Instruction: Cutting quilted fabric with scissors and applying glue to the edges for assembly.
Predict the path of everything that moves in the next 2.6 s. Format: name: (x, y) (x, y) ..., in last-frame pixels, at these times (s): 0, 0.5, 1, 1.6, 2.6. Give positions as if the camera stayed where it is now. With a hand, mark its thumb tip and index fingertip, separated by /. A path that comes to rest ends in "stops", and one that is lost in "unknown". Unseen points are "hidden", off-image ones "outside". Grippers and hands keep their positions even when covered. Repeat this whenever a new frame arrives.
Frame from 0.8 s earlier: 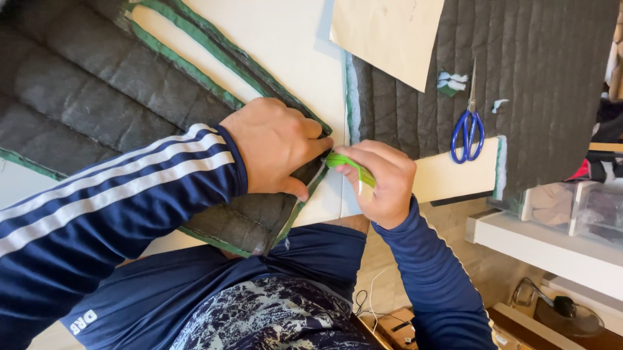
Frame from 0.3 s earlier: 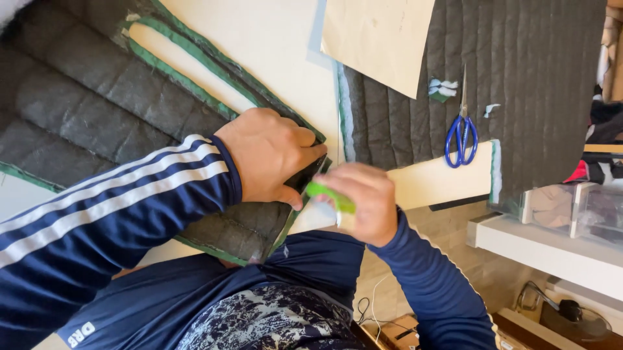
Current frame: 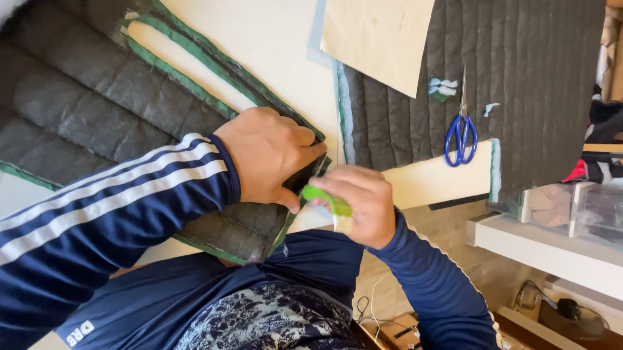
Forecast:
green utility knife: (326, 198) (316, 212) (367, 165) (357, 165) (359, 180)
right hand: (317, 189)/(316, 176) (309, 208)/(307, 185) (358, 163)/(355, 153) (349, 161)/(348, 151) (347, 178)/(346, 167)

